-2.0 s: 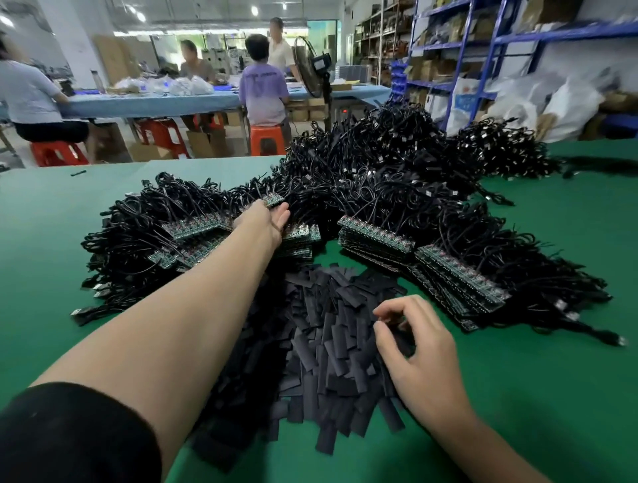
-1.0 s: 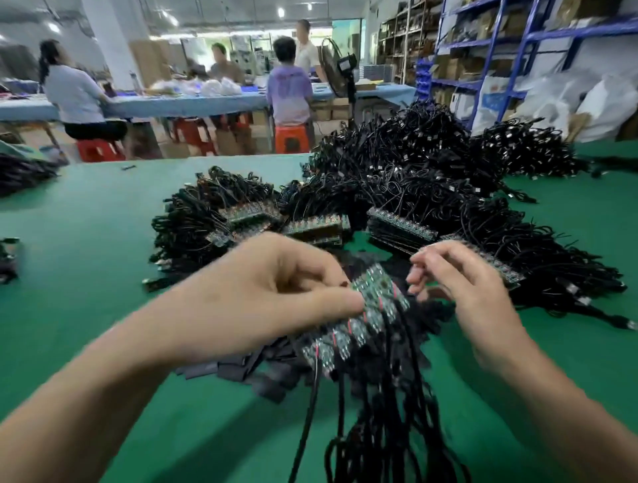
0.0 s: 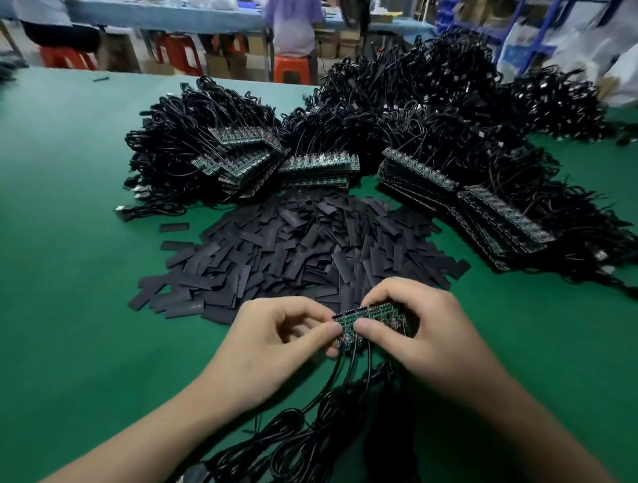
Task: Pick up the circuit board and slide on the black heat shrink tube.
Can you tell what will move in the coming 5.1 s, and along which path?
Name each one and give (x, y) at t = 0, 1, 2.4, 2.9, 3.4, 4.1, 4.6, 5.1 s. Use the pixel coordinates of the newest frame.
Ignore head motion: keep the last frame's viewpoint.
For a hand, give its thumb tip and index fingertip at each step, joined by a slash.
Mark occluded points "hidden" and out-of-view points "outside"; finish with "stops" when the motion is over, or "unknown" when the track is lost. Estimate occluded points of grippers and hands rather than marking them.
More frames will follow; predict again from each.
green circuit board strip with black USB cables: (369, 324) (376, 327) (365, 352) stops
small circuit board with black USB cable: hidden (328, 322) (370, 282) (362, 296) (357, 304) (353, 309) (353, 318) (350, 323)
left hand: (340, 326)/(343, 329) (327, 314)/(331, 317) (308, 294)/(312, 286) (338, 332)/(338, 307) (328, 318)/(330, 291) (329, 316)/(330, 292) (324, 315)/(330, 297) (335, 330)/(338, 306)
right hand: (354, 322)/(364, 319) (347, 320)/(351, 328) (372, 285)/(356, 300) (351, 309)/(349, 322) (372, 297)/(362, 334) (361, 303)/(358, 343) (359, 307)/(358, 348) (352, 317)/(347, 346)

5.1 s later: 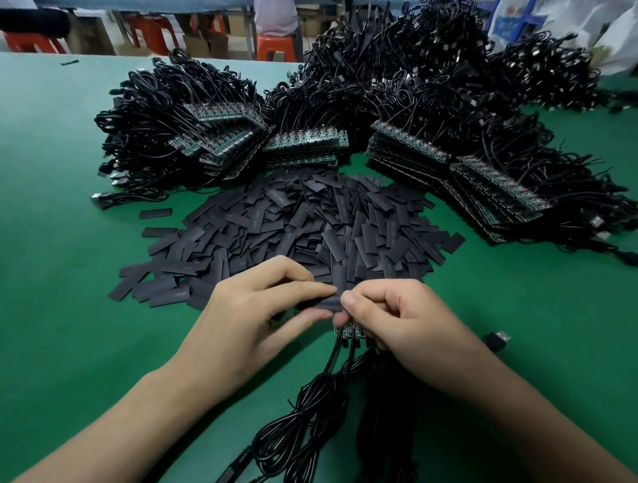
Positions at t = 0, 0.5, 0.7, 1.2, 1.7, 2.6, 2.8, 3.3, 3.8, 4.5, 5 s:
small circuit board with black USB cable: (342, 301) (343, 304) (344, 306) (344, 305) (342, 308) (342, 311) (344, 308) (342, 310) (343, 305) (328, 284) (321, 280)
black heat shrink tube: (321, 303) (322, 306) (323, 307) (324, 306) (326, 310) (326, 310) (329, 308) (329, 311) (318, 302) (319, 275) (315, 268)
left hand: (326, 309)/(329, 284) (325, 309)/(329, 286) (326, 310)/(330, 289) (322, 307)/(328, 285) (330, 317)/(333, 287) (332, 312)/(335, 291) (330, 310)/(335, 291) (335, 313)/(335, 296) (333, 311)/(336, 291) (318, 287)/(313, 248) (322, 297)/(313, 237)
right hand: (343, 294)/(339, 325) (344, 303)/(347, 323) (347, 304)/(349, 324) (345, 301)/(346, 327) (341, 302)/(344, 331) (344, 310)/(341, 332) (345, 308)/(343, 330) (342, 308)/(338, 330) (348, 302)/(340, 325) (343, 302)/(330, 290) (343, 297)/(327, 288)

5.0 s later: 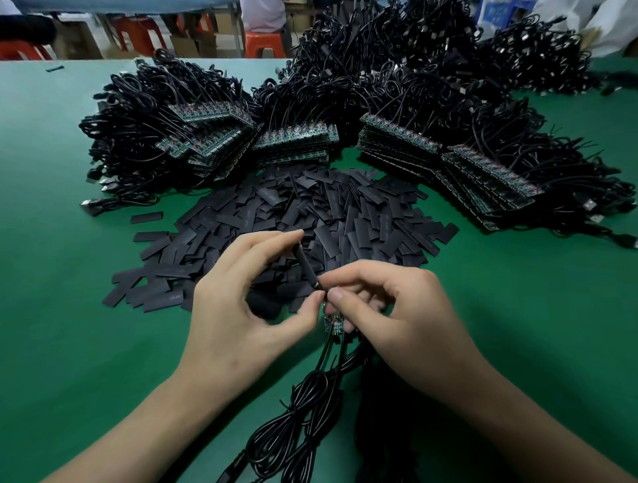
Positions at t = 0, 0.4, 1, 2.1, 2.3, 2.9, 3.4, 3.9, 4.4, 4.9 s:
small circuit board with black USB cable: (313, 277) (312, 279) (314, 280) (318, 300) (318, 300) (327, 304) (316, 279) (309, 273) (304, 266) (427, 208)
black heat shrink tube: (306, 265) (305, 267) (307, 271) (304, 299) (305, 300) (316, 306) (303, 272) (303, 268) (298, 261) (422, 203)
left hand: (314, 293)/(303, 234) (311, 295)/(304, 238) (312, 295)/(305, 237) (317, 304)/(318, 283) (315, 303)/(317, 282) (321, 308)/(321, 291) (317, 283)/(297, 253) (314, 285)/(295, 239) (308, 289)/(285, 227) (330, 300)/(323, 260)
right hand: (336, 292)/(319, 284) (331, 299)/(318, 287) (337, 286)/(330, 279) (336, 299)/(333, 297) (334, 305)/(332, 304) (330, 304)/(330, 309) (336, 291)/(327, 289) (337, 292)/(328, 288) (335, 294)/(327, 285) (431, 225)/(425, 218)

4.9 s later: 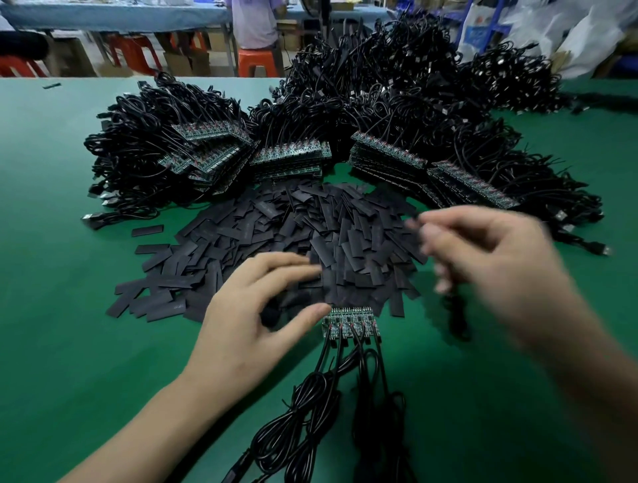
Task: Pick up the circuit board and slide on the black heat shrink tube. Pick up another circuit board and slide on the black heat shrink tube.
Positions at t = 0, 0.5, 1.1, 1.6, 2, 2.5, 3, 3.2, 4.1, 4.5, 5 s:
green circuit board strip with black USB cables: (350, 324) (350, 323) (347, 305) (347, 305) (350, 302) (341, 297) (356, 313) (354, 315) (340, 326) stops
small circuit board with black USB cable: (411, 221) (581, 261) (532, 256) (491, 252) stops
small circuit board with black USB cable: hidden hidden hidden hidden hidden hidden (309, 283) (324, 283) (354, 275) (345, 281) (343, 286)
black heat shrink tube: (407, 217) (578, 259) (531, 255) (491, 252) stops
black heat shrink tube: hidden hidden hidden hidden hidden hidden hidden hidden hidden (324, 295) (309, 288)
left hand: (327, 305)/(320, 268) (351, 344)/(334, 308) (332, 320)/(326, 301) (332, 317)/(330, 295) (329, 315)/(334, 294) (318, 311)/(324, 298) (314, 296)/(309, 291) (293, 266)/(306, 262) (290, 285)/(297, 278) (322, 309)/(326, 281) (307, 297)/(306, 274)
right hand: (418, 235)/(412, 228) (570, 277)/(587, 269) (529, 271)/(532, 265) (471, 279)/(482, 253) (387, 273)/(370, 267) (326, 298)/(324, 293) (316, 304)/(313, 298) (314, 298)/(309, 321) (358, 274)/(354, 303) (343, 292)/(348, 315) (352, 287)/(346, 316)

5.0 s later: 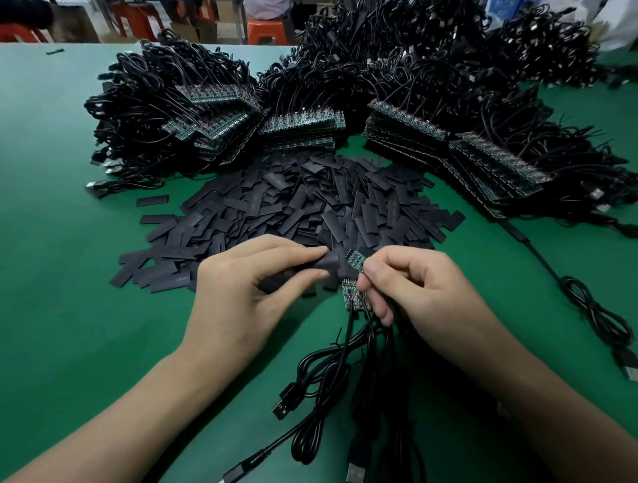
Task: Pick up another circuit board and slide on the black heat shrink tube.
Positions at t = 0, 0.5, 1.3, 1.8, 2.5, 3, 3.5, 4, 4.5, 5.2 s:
small circuit board with black USB cable: (357, 261) (349, 288) (354, 288) (351, 289) (351, 284) (352, 292) (352, 297) (354, 299) (351, 287) (329, 260)
black heat shrink tube: (321, 262) (329, 283) (331, 287) (327, 287) (322, 283) (327, 292) (330, 296) (331, 298) (327, 286) (323, 251)
left hand: (319, 270)/(317, 247) (324, 287)/(329, 267) (322, 293)/(329, 269) (327, 295)/(330, 270) (323, 289)/(326, 265) (334, 297)/(336, 275) (337, 304)/(340, 280) (344, 305)/(344, 285) (335, 290)/(333, 273) (337, 273)/(316, 218)
right hand: (367, 262)/(360, 292) (352, 290)/(366, 319) (358, 282)/(362, 311) (352, 289)/(361, 319) (355, 283)/(360, 304) (354, 294)/(350, 314) (349, 300)/(349, 318) (350, 300)/(353, 320) (352, 294)/(354, 303) (347, 283)/(337, 269)

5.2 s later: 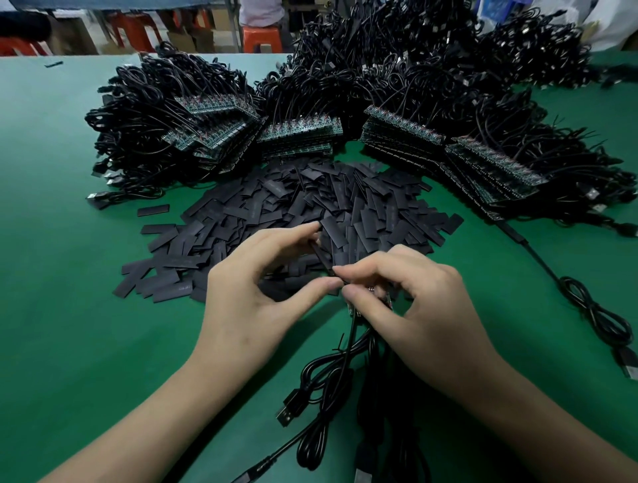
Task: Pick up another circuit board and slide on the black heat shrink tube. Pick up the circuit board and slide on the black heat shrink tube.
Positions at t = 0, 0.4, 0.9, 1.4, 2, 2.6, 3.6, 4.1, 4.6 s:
green circuit board strip with black USB cables: (363, 306) (363, 306) (363, 306) (363, 306) (363, 306) (363, 306) (371, 303) (361, 287) (370, 282)
small circuit board with black USB cable: (330, 267) (330, 264) (337, 269) (332, 274) (339, 275) (338, 275) (486, 232) stops
black heat shrink tube: (323, 258) (325, 254) (328, 265) (328, 271) (337, 273) (336, 271) (486, 232) stops
left hand: (337, 279)/(316, 225) (334, 281)/(314, 225) (330, 273)/(328, 247) (325, 280)/(332, 261) (343, 288)/(331, 250) (341, 286)/(331, 244) (372, 319)/(359, 278) (349, 300)/(343, 285) (336, 286)/(342, 277)
right hand: (348, 289)/(338, 275) (349, 289)/(340, 275) (351, 287)/(340, 271) (344, 285)/(338, 278) (352, 282)/(349, 282) (355, 286)/(354, 289) (391, 261)/(388, 266) (349, 294)/(349, 291) (348, 292)/(341, 288)

